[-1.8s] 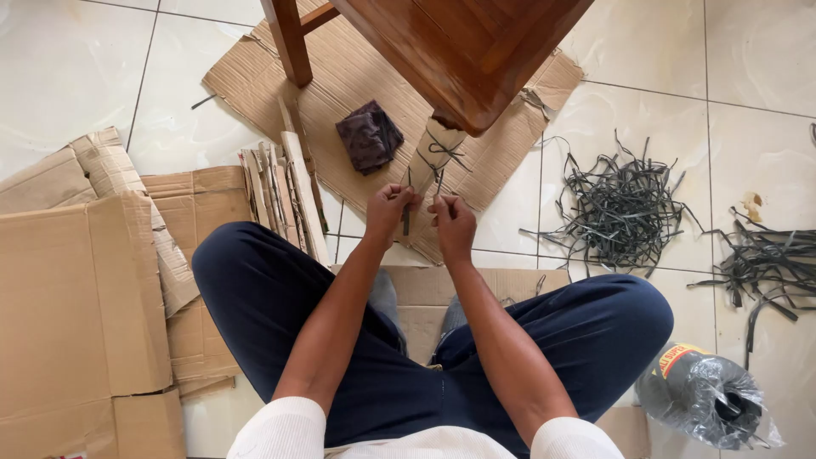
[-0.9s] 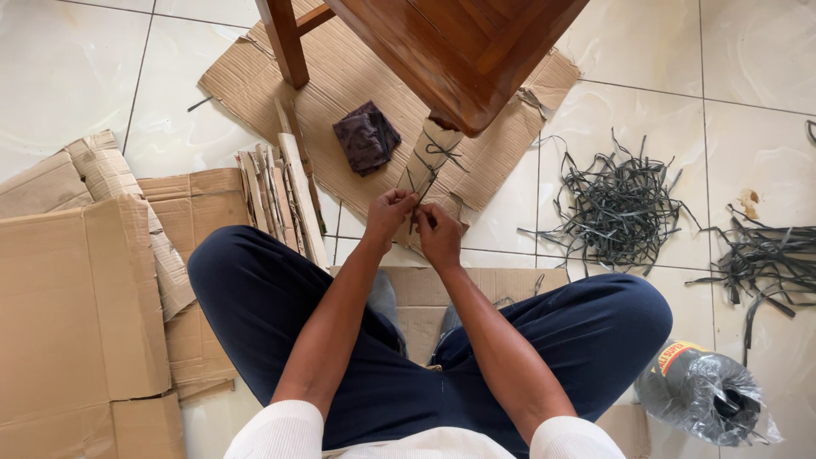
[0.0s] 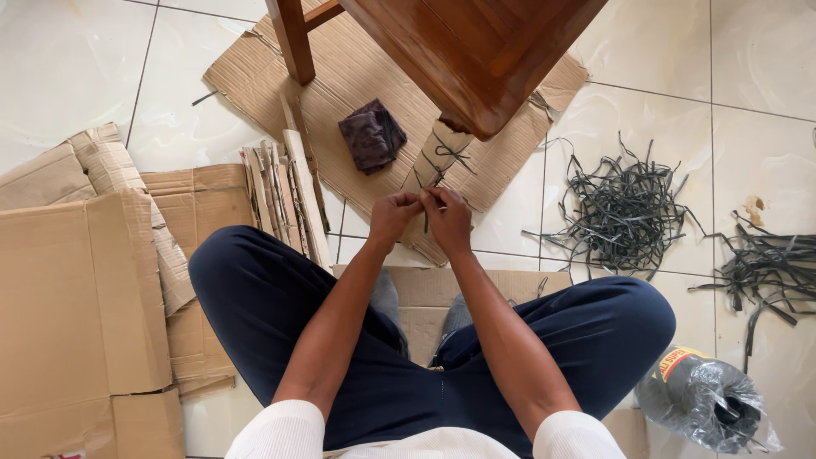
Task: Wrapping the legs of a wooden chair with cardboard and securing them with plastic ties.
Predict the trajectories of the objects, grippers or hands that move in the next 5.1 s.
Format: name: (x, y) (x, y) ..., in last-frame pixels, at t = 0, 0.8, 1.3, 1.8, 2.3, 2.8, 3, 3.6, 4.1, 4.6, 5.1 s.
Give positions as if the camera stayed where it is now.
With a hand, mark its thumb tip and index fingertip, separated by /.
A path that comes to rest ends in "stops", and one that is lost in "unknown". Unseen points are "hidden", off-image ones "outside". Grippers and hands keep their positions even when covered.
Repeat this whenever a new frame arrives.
left hand: (422, 201)/(424, 203) (414, 198)/(410, 198) (411, 187)/(419, 189) (413, 190)/(414, 192) (415, 199)/(413, 192) (414, 203)/(403, 206) (411, 199)/(404, 202) (404, 186)/(397, 188) (405, 182)/(397, 186) (409, 204)/(404, 204) (419, 203)/(415, 202)
right hand: (424, 193)/(426, 190) (422, 198)/(421, 191) (424, 196)/(424, 192) (424, 194)/(426, 190) (422, 198)/(422, 193) (427, 198)/(433, 196) (429, 198)/(432, 195) (444, 184)/(448, 185) (446, 184)/(451, 185) (437, 194)/(433, 186) (430, 199)/(421, 189)

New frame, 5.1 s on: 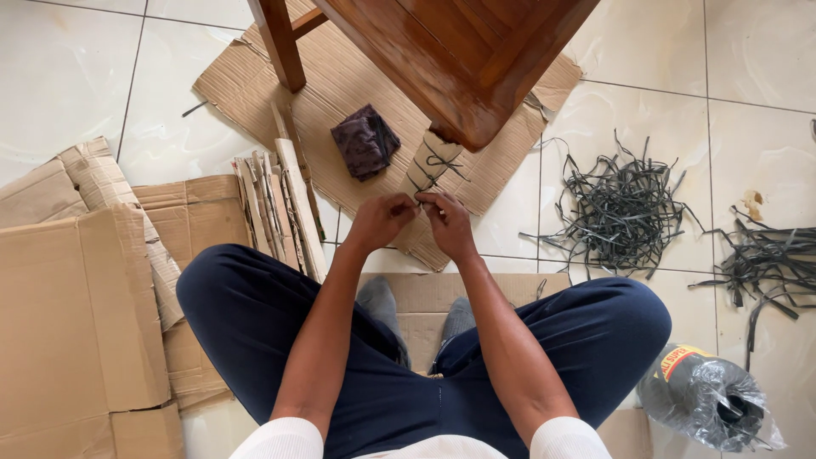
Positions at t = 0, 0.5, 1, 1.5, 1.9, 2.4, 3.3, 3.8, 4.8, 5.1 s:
left hand: (416, 211)/(412, 209) (391, 182)/(409, 190) (415, 191)/(419, 194) (414, 190)/(417, 195) (413, 192)/(416, 196) (412, 196)/(411, 193) (407, 182)/(409, 180) (413, 179)/(413, 178) (402, 188)/(403, 182) (436, 215)/(431, 211)
right hand: (427, 205)/(418, 195) (423, 201)/(424, 195) (420, 205)/(422, 198) (425, 198)/(433, 196) (423, 199)/(425, 194) (422, 203)/(417, 199) (425, 205)/(426, 205) (425, 206)/(424, 207) (440, 223)/(444, 213) (462, 228)/(465, 221)

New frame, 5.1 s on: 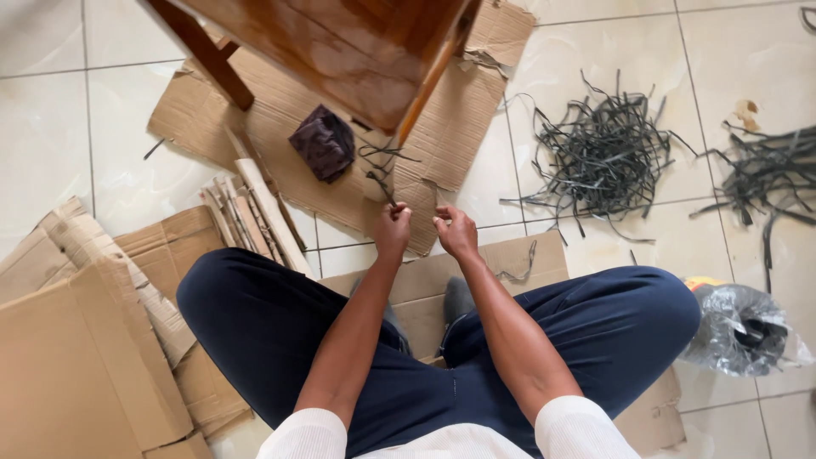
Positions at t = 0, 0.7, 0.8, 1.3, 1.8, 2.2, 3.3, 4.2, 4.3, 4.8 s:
black plastic tie: hidden (531, 189) (532, 189) (533, 187) (467, 199) (459, 203) (395, 166) (388, 183) (388, 191) (393, 203)
left hand: (408, 209)/(403, 206) (451, 228)/(451, 223) (450, 229)/(451, 224) (448, 228)/(448, 222) (434, 214)/(440, 219) (435, 234)/(435, 234) (367, 163)/(375, 159) (361, 188)/(358, 184) (363, 195)/(360, 196) (378, 205)/(375, 207)
right hand: (436, 218)/(439, 209) (524, 198)/(536, 184) (526, 196)/(536, 181) (518, 189)/(514, 180) (437, 239)/(436, 245) (458, 206)/(443, 209) (416, 173)/(414, 167) (414, 177)/(415, 182) (416, 181)/(416, 187) (414, 196)/(413, 203)

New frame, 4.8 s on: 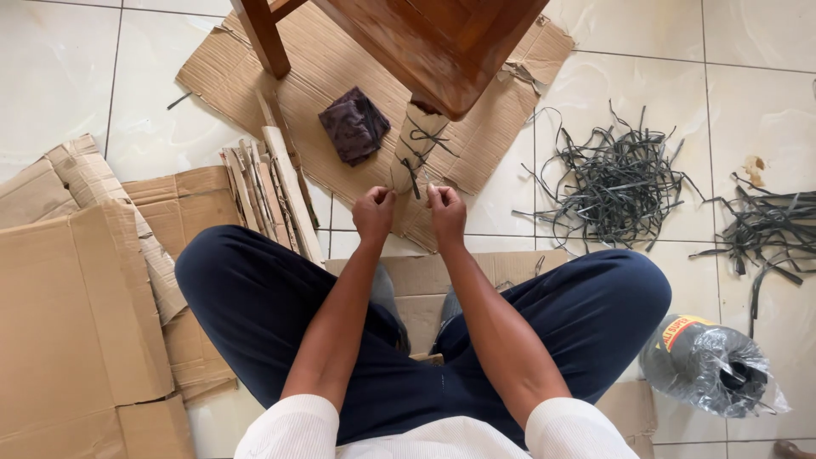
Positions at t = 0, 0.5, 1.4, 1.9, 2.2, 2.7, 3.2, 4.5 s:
left hand: (393, 191)/(390, 192) (397, 193)/(395, 197) (404, 200)/(401, 198) (405, 208)/(405, 201) (405, 208)/(403, 200) (396, 194)/(394, 199) (393, 190)/(399, 193) (394, 198)/(395, 187)
right hand: (431, 186)/(428, 193) (406, 200)/(404, 206) (419, 198)/(420, 198) (408, 193)/(412, 195) (407, 196)/(407, 190) (403, 197)/(403, 193) stops

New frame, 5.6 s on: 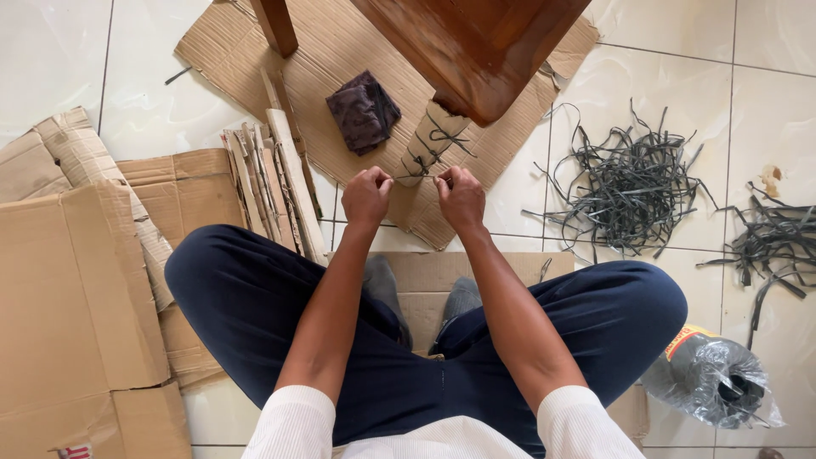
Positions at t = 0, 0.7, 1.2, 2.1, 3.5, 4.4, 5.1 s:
left hand: (391, 180)/(385, 182) (392, 182)/(400, 177) (392, 190)/(402, 184) (408, 173)/(413, 183) (411, 174)/(413, 182) (407, 172)/(407, 173) (411, 164)/(414, 162)
right hand: (436, 178)/(442, 180) (434, 187)/(430, 180) (427, 190)/(423, 185) (420, 187)/(421, 179) (421, 184)/(421, 180) (416, 184)/(416, 181) (422, 191)/(425, 194)

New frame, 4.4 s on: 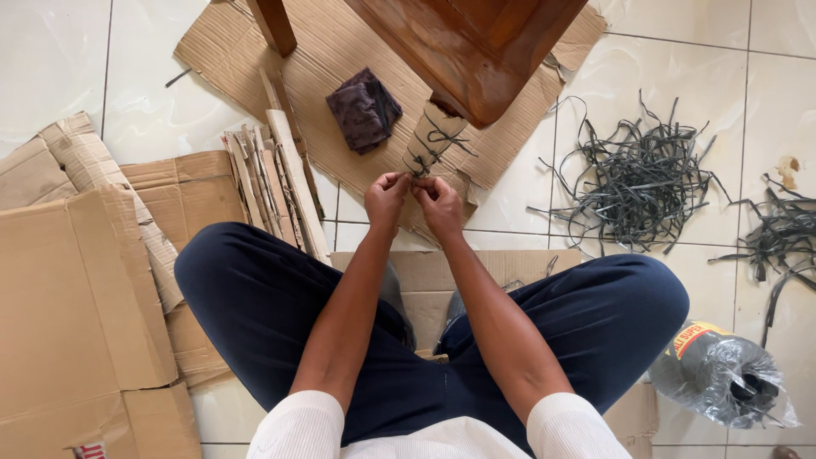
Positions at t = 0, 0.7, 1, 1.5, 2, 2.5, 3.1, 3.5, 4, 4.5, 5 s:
black plastic tie: hidden hidden hidden hidden (559, 161) (564, 168) (466, 200) (440, 212) (436, 182) (416, 154) (409, 159)
left hand: (406, 174)/(407, 175) (411, 167)/(413, 164) (414, 173)/(416, 167) (405, 183)/(405, 172) (444, 205)/(442, 202) (465, 213)/(454, 219) (439, 202)/(438, 202) (426, 203)/(425, 207) (384, 173)/(385, 173) (388, 153)/(393, 149) (396, 150)/(392, 151)
right hand: (416, 186)/(416, 183) (422, 193)/(425, 196) (428, 196)/(427, 188) (454, 211)/(458, 203) (518, 203)/(536, 195) (560, 191)/(567, 187) (455, 211)/(454, 208) (447, 218)/(446, 213) (476, 178)/(474, 181) (437, 159)/(435, 152) (434, 164)/(436, 159)

